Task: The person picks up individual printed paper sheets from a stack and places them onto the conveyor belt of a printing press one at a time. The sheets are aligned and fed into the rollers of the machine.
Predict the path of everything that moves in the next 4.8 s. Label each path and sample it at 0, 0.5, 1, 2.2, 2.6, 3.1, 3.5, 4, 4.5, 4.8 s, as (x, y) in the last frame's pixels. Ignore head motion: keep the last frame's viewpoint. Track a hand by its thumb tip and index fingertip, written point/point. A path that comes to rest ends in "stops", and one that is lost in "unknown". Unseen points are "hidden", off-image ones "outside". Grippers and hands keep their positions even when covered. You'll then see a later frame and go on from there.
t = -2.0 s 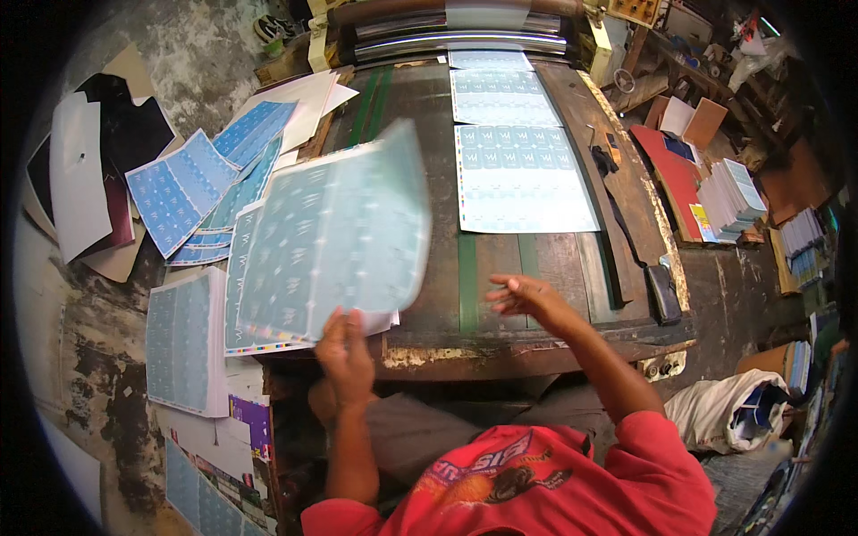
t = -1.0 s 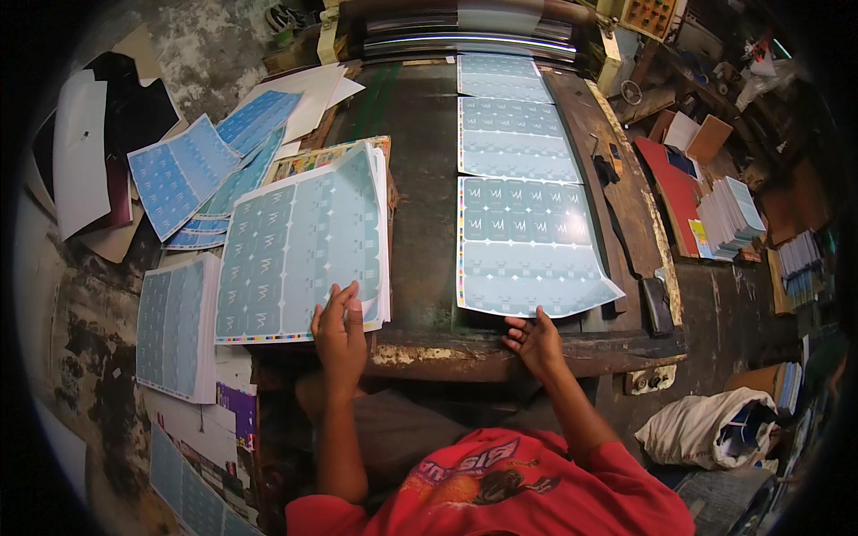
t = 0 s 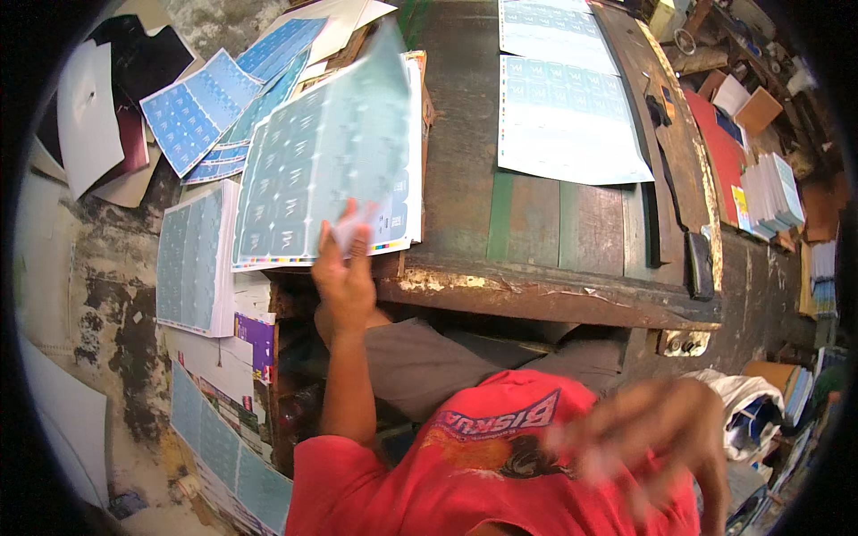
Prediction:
light blue printed sheet: (332, 167) (566, 242) (580, 201) (570, 12) stops
light blue printed sheet: hidden (330, 162) (330, 162) (531, 197) (579, 256) (577, 199) (588, 110) stops
light blue printed sheet: hidden hidden hidden (325, 162) (325, 162) (325, 162) (501, 171) (569, 260) (582, 278) (594, 253)
left hand: (366, 228)/(368, 214) (441, 277)/(415, 205) (405, 236)/(395, 207) (469, 309)/(459, 267) (414, 249)/(401, 222) (370, 221)/(381, 214) (462, 295)/(469, 302) (445, 283)/(402, 203) (387, 224)/(382, 195) (370, 225)/(358, 198)
right hand: (629, 510)/(558, 406) (564, 311)/(549, 317) (586, 263)/(561, 271) (564, 273)/(548, 274) (567, 330)/(546, 334) (593, 273)/(562, 275) (587, 281)/(565, 266) (574, 331)/(561, 332) (574, 351)/(555, 352) (576, 321)/(551, 322)

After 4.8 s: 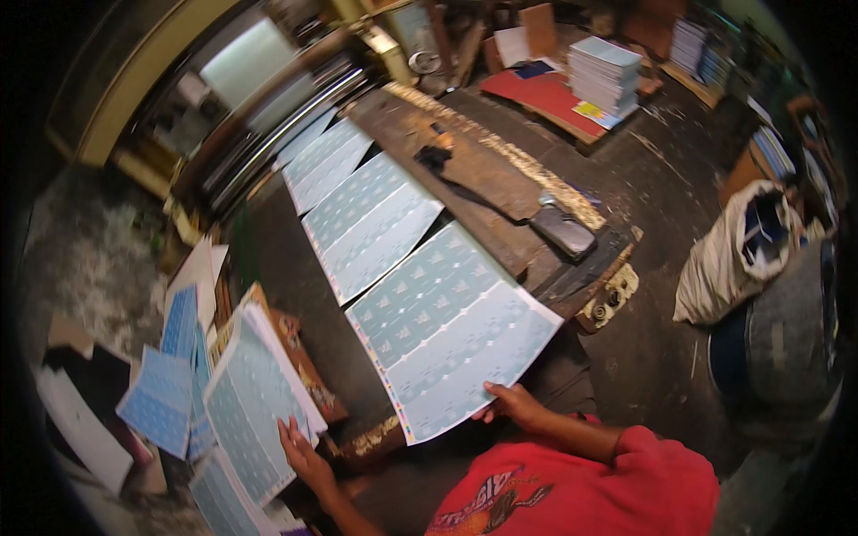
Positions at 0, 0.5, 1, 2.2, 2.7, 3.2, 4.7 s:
light blue printed sheet: (449, 332) (437, 299) (418, 280) (418, 280) (358, 207) (336, 187) (194, 236)
light blue printed sheet: (255, 409) (255, 409) (267, 374) (437, 340) (419, 306) (392, 269) (278, 194)
light blue printed sheet: hidden hidden hidden (253, 400) (253, 400) (253, 400) (439, 326)
left hand: (294, 436)/(280, 422) (298, 440)/(289, 431) (289, 444)/(296, 432) (316, 408)/(293, 388) (333, 246)/(329, 268) (311, 233)/(292, 228) (331, 435)/(302, 413)
right hand: (486, 385)/(476, 398) (479, 381)/(482, 356) (471, 384)/(456, 373) (493, 382)/(481, 398) (469, 360)/(457, 375) (440, 317)/(428, 337) (473, 373)/(466, 387)

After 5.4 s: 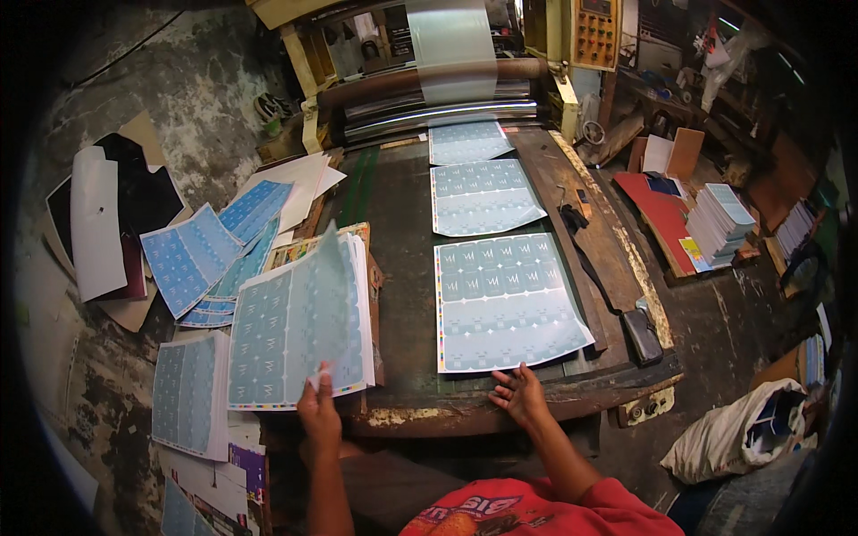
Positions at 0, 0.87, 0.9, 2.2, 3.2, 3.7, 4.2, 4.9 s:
light blue printed sheet: (507, 303) (486, 151) stops
light blue printed sheet: (299, 326) (517, 391) (518, 390) (470, 147) stops
light blue printed sheet: hidden (301, 328) (301, 328) (407, 313) (524, 362) (533, 313) (522, 284) (522, 284)
left hand: (324, 376)/(333, 370) (373, 393)/(353, 359) (370, 391)/(353, 360) (406, 415)/(403, 401) (456, 439)/(455, 435) (450, 386)/(445, 358) (373, 394)/(344, 346) (359, 382)/(353, 365)
right hand: (524, 362)/(508, 368) (522, 452)/(510, 459) (523, 453)/(511, 459) (596, 349)/(593, 345) (636, 339)/(648, 338) (627, 351)/(643, 335) (626, 353)/(645, 333) (665, 316)/(674, 313)

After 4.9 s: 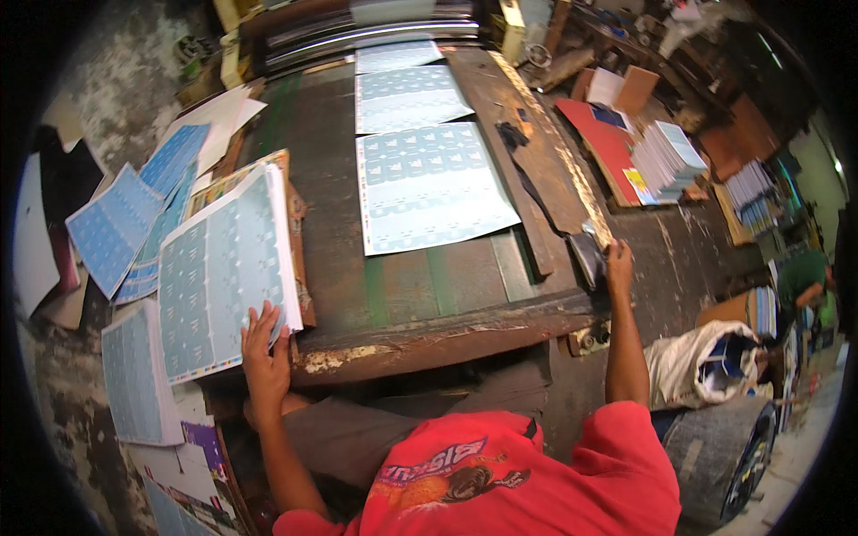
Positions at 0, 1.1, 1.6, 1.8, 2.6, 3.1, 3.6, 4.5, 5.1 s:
light blue printed sheet: (432, 185) (424, 133) (407, 105) (353, 63) stops
light blue printed sheet: (224, 277) (459, 232) (395, 127) (308, 103) stops
light blue printed sheet: hidden (216, 279) (216, 279) (216, 279) (214, 306) (237, 322) (408, 267) (315, 175) (315, 175)
light blue printed sheet: hidden hidden hidden hidden hidden hidden (208, 284) (291, 284) (411, 294)
left hand: (284, 330)/(277, 311) (375, 150)/(358, 169) (372, 144)/(359, 128) (325, 234)/(305, 193) (291, 299)/(297, 303) (332, 315)/(341, 324) (315, 330)/(277, 291) (375, 379)/(368, 352) (278, 321)/(278, 304)
right hand: (613, 241)/(621, 240) (451, 340)/(431, 355) (458, 284)/(437, 295) (456, 273)/(449, 269) (418, 267)/(405, 266) (418, 269)/(385, 274) (446, 317)/(436, 328) (434, 309)/(424, 302) (474, 349)/(453, 363)

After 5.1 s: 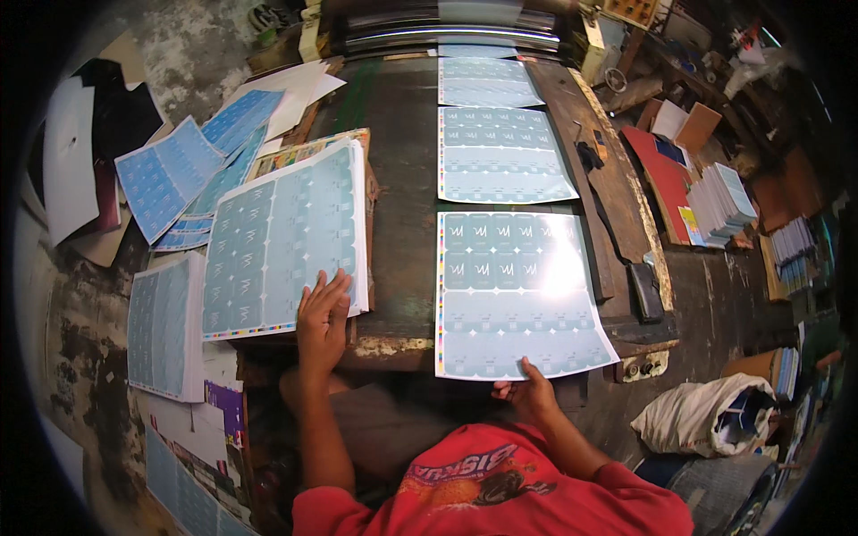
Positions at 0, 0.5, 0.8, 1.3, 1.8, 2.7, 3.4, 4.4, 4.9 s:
light blue printed sheet: (516, 295) (483, 94) stops
light blue printed sheet: (279, 245) (328, 238) (479, 276) (517, 332) (525, 324) (481, 69) stops
light blue printed sheet: hidden hidden (289, 241) (289, 241) (289, 241) (285, 232) (261, 241) (514, 292) (518, 252)
left hand: (348, 296)/(348, 280) (372, 313)/(383, 315) (456, 398)/(456, 382) (366, 311)/(354, 289) (334, 287)/(324, 268) (316, 288)/(312, 280) (273, 292)/(284, 284) (368, 317)/(346, 281) (357, 274)/(345, 271)
right hand: (527, 359)/(503, 369) (536, 329)/(517, 325) (526, 335)/(515, 329) (528, 400)/(514, 402) (533, 389)/(514, 395) (516, 360)/(516, 335) (506, 357)/(473, 353) (524, 361)/(501, 370) (545, 312)/(530, 310)

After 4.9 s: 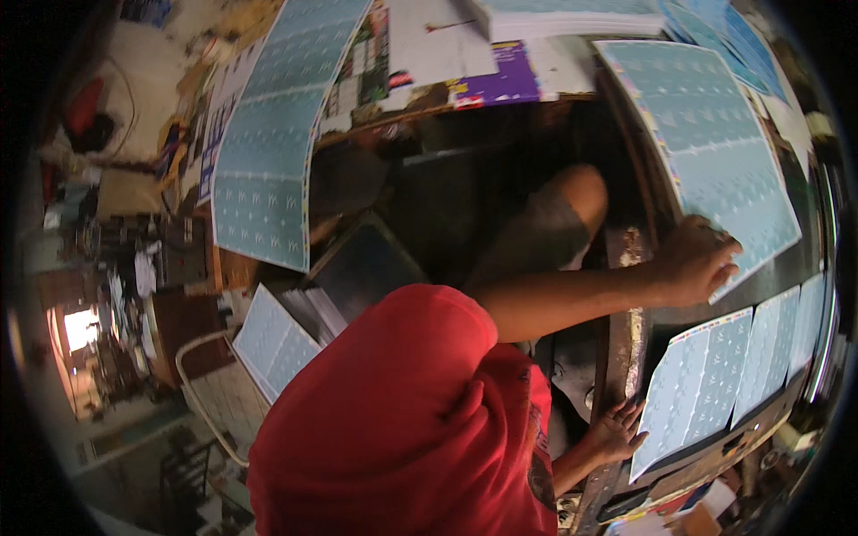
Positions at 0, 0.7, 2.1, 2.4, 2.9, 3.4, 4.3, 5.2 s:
light blue printed sheet: (690, 389) (781, 363) stops
light blue printed sheet: (704, 161) (729, 150) (693, 385) (715, 382) stops
light blue printed sheet: hidden hidden (717, 152) (717, 152) (717, 152) (734, 163) (691, 411) (764, 434)
light blue printed sheet: hidden hidden hidden hidden hidden hidden (760, 184) (703, 376)
left hand: (732, 277)/(732, 259) (756, 316)/(741, 311) (733, 287)/(745, 258) (729, 280)/(748, 251) (709, 278)/(720, 257) (724, 226)/(718, 223) (690, 295)/(722, 256) (654, 381)/(694, 361)
right hand: (647, 432)/(645, 411) (668, 419)/(667, 398) (645, 426)/(645, 407) (623, 374)/(624, 349) (538, 299)/(539, 293) (540, 309)/(548, 285) (630, 393)/(619, 370) (644, 410)/(641, 392)

